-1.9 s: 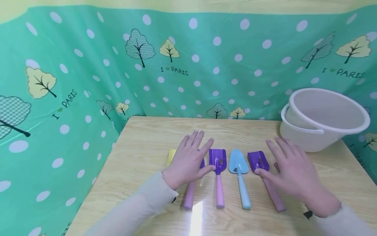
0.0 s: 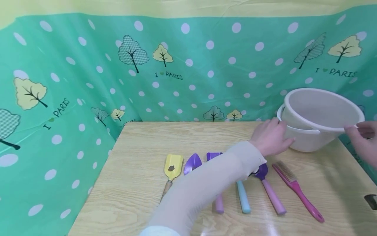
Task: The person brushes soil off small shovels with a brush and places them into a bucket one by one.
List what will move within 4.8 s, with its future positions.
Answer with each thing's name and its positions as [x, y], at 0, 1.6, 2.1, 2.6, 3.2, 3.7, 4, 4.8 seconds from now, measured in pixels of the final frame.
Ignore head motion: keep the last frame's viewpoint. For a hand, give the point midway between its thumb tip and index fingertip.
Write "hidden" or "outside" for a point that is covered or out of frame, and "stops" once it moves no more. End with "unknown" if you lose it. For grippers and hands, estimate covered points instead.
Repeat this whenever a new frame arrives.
white plastic bucket: [318, 121] [318, 119] [316, 119] [311, 120] [304, 121] [297, 121] [294, 121] [284, 120]
left hand: [290, 135] [306, 132] [304, 132] [299, 132] [293, 134] [286, 135] [283, 135] [274, 135]
right hand: [358, 124] [350, 125] [348, 126] [343, 126] [335, 128] [332, 128] [325, 128] [314, 127]

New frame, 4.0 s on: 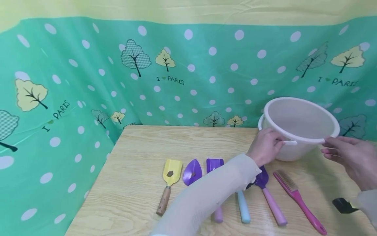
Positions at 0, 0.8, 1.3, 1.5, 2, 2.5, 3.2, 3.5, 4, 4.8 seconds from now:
white plastic bucket: [297, 129] [286, 128] [282, 128] [280, 128] [275, 128] [271, 127] [264, 127] [261, 127] [257, 127] [252, 127]
left hand: [285, 143] [276, 143] [272, 143] [270, 143] [265, 143] [260, 143] [254, 143] [252, 143] [248, 142] [241, 142]
right hand: [327, 137] [316, 136] [310, 135] [308, 135] [302, 135] [297, 135] [290, 134] [287, 134] [284, 133] [276, 132]

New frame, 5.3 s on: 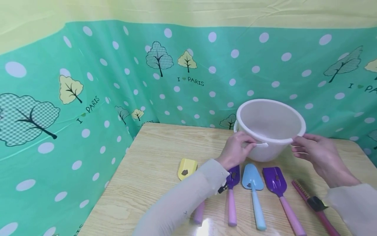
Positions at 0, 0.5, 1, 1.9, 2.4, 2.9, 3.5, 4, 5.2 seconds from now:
white plastic bucket: [269, 130] [264, 129] [261, 129] [255, 129] [250, 129] [248, 129] [243, 129] [239, 130] [233, 130]
left hand: [256, 145] [252, 144] [248, 144] [242, 145] [238, 145] [235, 145] [231, 146] [227, 146] [220, 146]
right hand: [294, 137] [290, 136] [285, 135] [278, 135] [273, 135] [270, 135] [265, 134] [262, 133] [256, 134]

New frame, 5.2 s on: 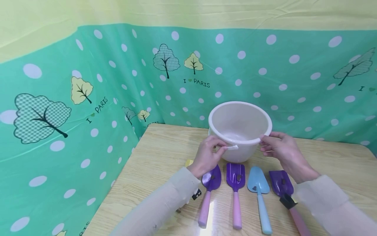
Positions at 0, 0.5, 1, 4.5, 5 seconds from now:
yellow shovel with wooden handle: [188, 165] [188, 165] [188, 165] [187, 183] [188, 184]
left hand: [225, 148] [214, 149] [200, 159] [184, 198] [183, 199]
right hand: [262, 136] [279, 138] [287, 151] unknown

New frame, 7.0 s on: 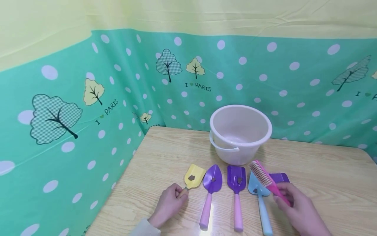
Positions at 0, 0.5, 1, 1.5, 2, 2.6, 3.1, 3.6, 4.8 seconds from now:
pink hand brush: [273, 187] [251, 184] [231, 179] [218, 178] [209, 180] [203, 186] [204, 182] [205, 179] [202, 182]
right hand: [273, 193] [253, 189] [234, 186] [221, 185] [211, 187] [204, 190] [203, 187] [206, 183] [203, 186]

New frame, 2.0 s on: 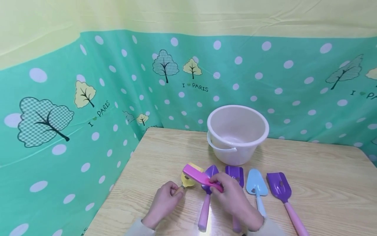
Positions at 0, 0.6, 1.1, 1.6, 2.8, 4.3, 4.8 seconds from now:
pink hand brush: [207, 181] [201, 186] [201, 183] [203, 179] [200, 183] [206, 174] [198, 182]
right hand: [209, 188] [201, 191] [200, 187] [203, 184] [200, 187] [207, 178] [199, 186]

